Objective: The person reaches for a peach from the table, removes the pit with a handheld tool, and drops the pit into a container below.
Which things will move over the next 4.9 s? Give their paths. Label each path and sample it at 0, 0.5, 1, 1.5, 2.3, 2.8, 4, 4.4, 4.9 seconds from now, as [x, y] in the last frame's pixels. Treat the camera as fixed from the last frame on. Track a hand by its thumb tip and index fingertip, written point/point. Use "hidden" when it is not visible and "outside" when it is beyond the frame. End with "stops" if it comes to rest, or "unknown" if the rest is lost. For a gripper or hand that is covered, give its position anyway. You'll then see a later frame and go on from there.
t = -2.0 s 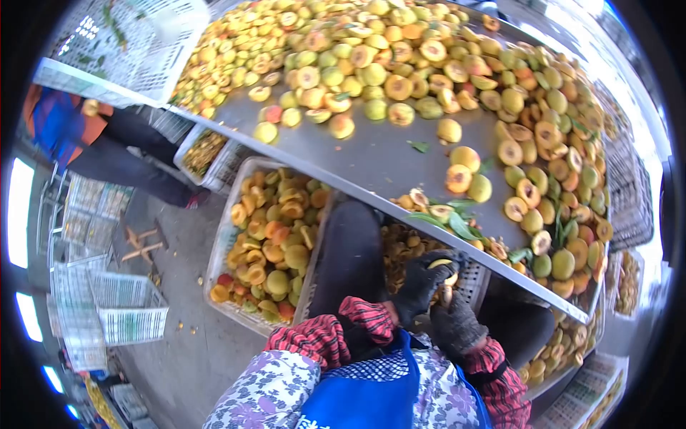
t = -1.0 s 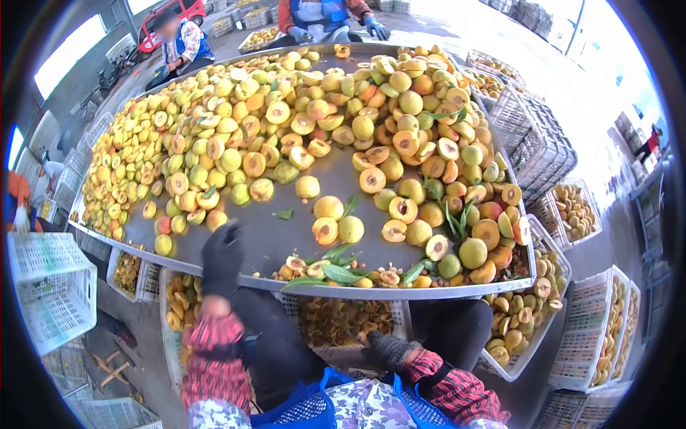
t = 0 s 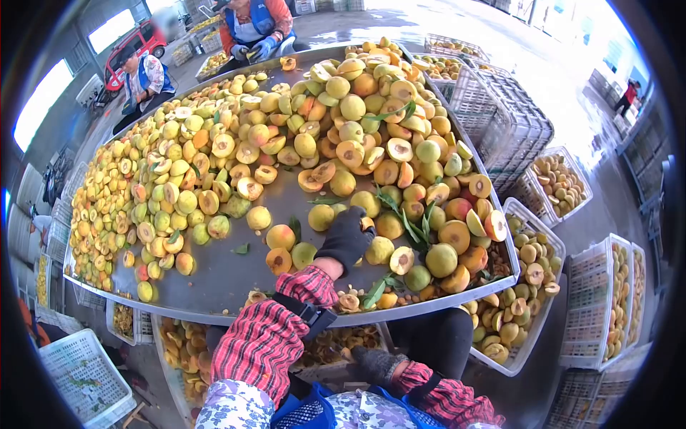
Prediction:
metal pitting tool: [347, 354] [345, 354] [369, 345] [357, 338] [340, 328] [332, 335] [339, 325] [326, 363] [325, 362]
yellow-red peach half: [367, 224] [356, 249] [340, 285] [341, 327] [330, 324] [325, 328] [310, 340] [299, 340] [305, 355]
left hand: [370, 227]/[361, 212] [379, 254]/[376, 228] [330, 264]/[357, 261] [357, 336]/[358, 317] [318, 315]/[332, 303] [309, 314]/[324, 307] [311, 348]/[313, 324] [309, 349]/[305, 324] [307, 359]/[315, 338]
right hand: [349, 369]/[355, 359] [347, 371]/[354, 361] [362, 370]/[362, 360] [350, 359]/[355, 341] [334, 346]/[334, 327] [328, 361]/[332, 341] [322, 346]/[333, 334] [320, 383]/[328, 372] [318, 382]/[326, 368]

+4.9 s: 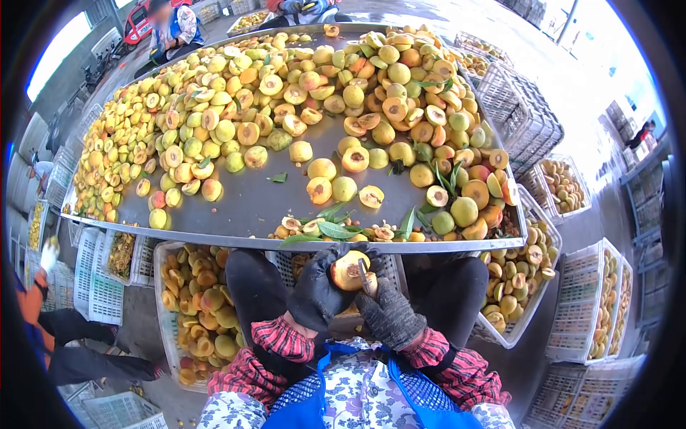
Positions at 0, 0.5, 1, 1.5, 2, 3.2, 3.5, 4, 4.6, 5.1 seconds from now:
metal pitting tool: [368, 280] [365, 277] [352, 286] [358, 307] hidden [374, 216] [376, 237] [358, 258] [357, 276] [347, 290]
yellow-red peach half: [349, 270] [353, 269] [351, 271] [309, 267] hidden hidden hidden hidden hidden hidden
orange peach half: [248, 133] [248, 133] [248, 133] [248, 133] [248, 133] [342, 227] [332, 239] [346, 255] [353, 262] [341, 271]
left hand: [356, 270]/[363, 251] [339, 250]/[360, 241] [345, 259]/[360, 258] [299, 254]/[305, 245] [179, 212]/[174, 201] [346, 222]/[350, 210] [345, 236]/[346, 215] [346, 246]/[347, 229] [350, 257]/[359, 242] [345, 264]/[351, 252]
right hand: [359, 300]/[366, 288] [350, 298]/[355, 287] [348, 323]/[346, 316] [357, 334]/[354, 331] [358, 309]/[362, 305] [352, 236]/[355, 228] [359, 261]/[363, 250] [355, 283]/[354, 261] [353, 297]/[359, 289] [342, 316]/[338, 306]

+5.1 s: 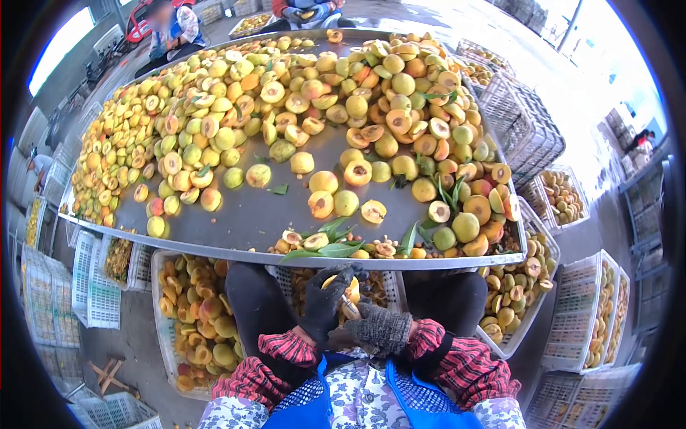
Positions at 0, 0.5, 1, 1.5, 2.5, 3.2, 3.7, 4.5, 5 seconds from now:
metal pitting tool: [349, 309] [366, 298] [378, 290] [381, 287] [402, 260] [379, 275] [368, 283] [364, 289] [359, 306]
orange peach half: [343, 289] [198, 279] hidden hidden hidden hidden hidden hidden hidden
yellow peach half: hidden hidden hidden [451, 136] [397, 250] [384, 259] [375, 262] [368, 272] [360, 284]
left hand: [347, 283]/[353, 270] [194, 267]/[193, 257] [418, 116]/[410, 111] [453, 139]/[450, 127] [409, 249]/[410, 224] [393, 253]/[397, 243] [378, 261]/[385, 247] [373, 266]/[381, 260] [353, 265]/[367, 259]
right hand: [344, 334]/[340, 324] [354, 331]/[358, 323] [381, 310]/[385, 306] [390, 306]/[387, 300] [393, 279]/[395, 263] [376, 298]/[376, 283] [361, 306]/[364, 290] [360, 313]/[353, 309] [358, 333]/[348, 327]

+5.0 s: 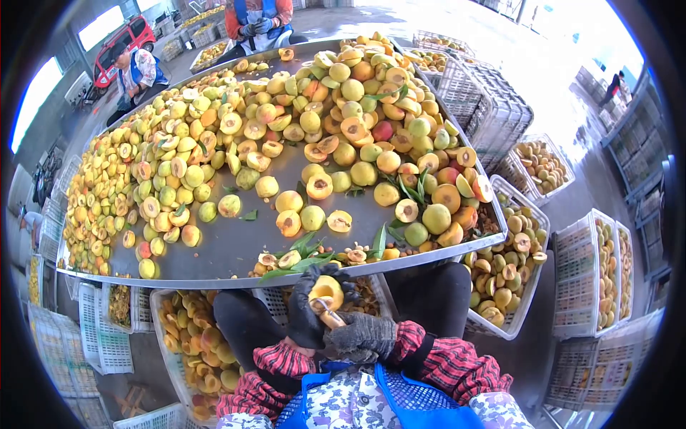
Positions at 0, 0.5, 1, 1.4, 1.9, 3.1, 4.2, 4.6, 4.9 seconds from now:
metal pitting tool: [329, 315] [334, 306] [337, 299] [340, 294] [379, 251] [350, 283] [331, 317] [318, 325] [327, 326]
yellow-red peach half: hidden hidden [309, 114] [297, 129] [363, 205] [325, 280] [323, 306] [312, 305] [211, 324]
left hand: [314, 278]/[330, 270] [175, 296]/[169, 295] [318, 117]/[295, 112] [284, 129]/[290, 123] [354, 194]/[353, 184] [308, 258]/[336, 246] [324, 311]/[323, 294] [310, 307]/[303, 286] [201, 318]/[204, 306]
right hand: [330, 341]/[324, 337] [353, 339]/[351, 334] [353, 324]/[355, 316] [343, 308]/[339, 297] [369, 270]/[370, 265] [345, 304]/[350, 295] [332, 334]/[336, 327] [323, 342]/[323, 343] [349, 345]/[353, 334]

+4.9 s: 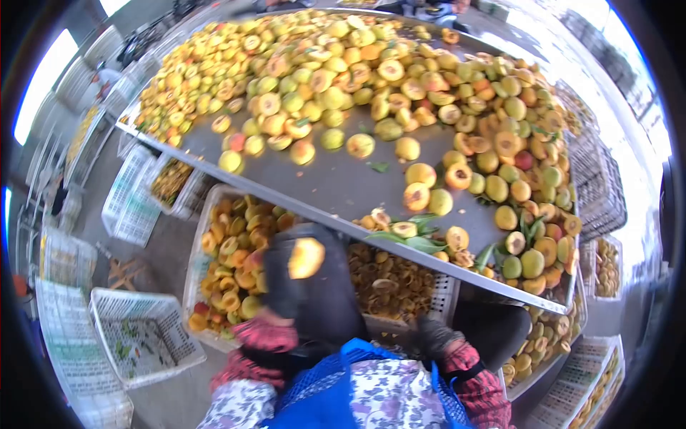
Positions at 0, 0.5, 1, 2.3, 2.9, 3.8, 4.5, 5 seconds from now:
metal pitting tool: [414, 312] [414, 317] [457, 288] [428, 304] [419, 309] [422, 317] [411, 277] [333, 73]
large yellow peach half: [420, 176] [420, 175] [414, 205] [423, 285] [419, 296] [412, 290] hidden hidden
left hand: [298, 247]/[307, 235] [434, 177]/[425, 163] [429, 174]/[455, 192] [434, 280]/[433, 271] [428, 289]/[432, 283] [431, 293]/[428, 268] [225, 183]/[230, 183] [252, 89]/[256, 86]
right hand: [406, 337]/[412, 327] [407, 329]/[413, 320] [450, 310]/[450, 298] [421, 320]/[428, 311] [409, 332]/[416, 332] [418, 343]/[407, 335] [410, 295]/[417, 288] [339, 86]/[335, 75]

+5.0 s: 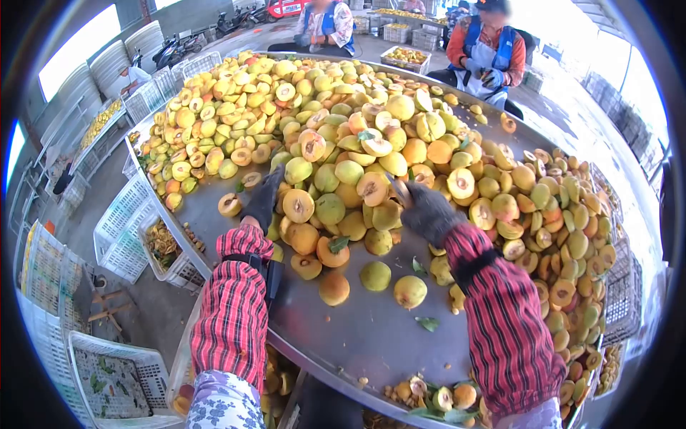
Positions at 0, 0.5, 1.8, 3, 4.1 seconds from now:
metal pitting tool: [399, 191] [442, 223] [537, 417] outside outside
bunch of peach halves: [334, 198] [393, 261] [426, 315] stops
yellow peach half: hidden hidden [509, 421] outside outside
left hand: [277, 175]/[283, 168] [387, 216]/[375, 213] [490, 427]/[527, 409] outside outside
right hand: [405, 216]/[400, 193] [445, 249]/[442, 227] outside/[516, 419] outside outside

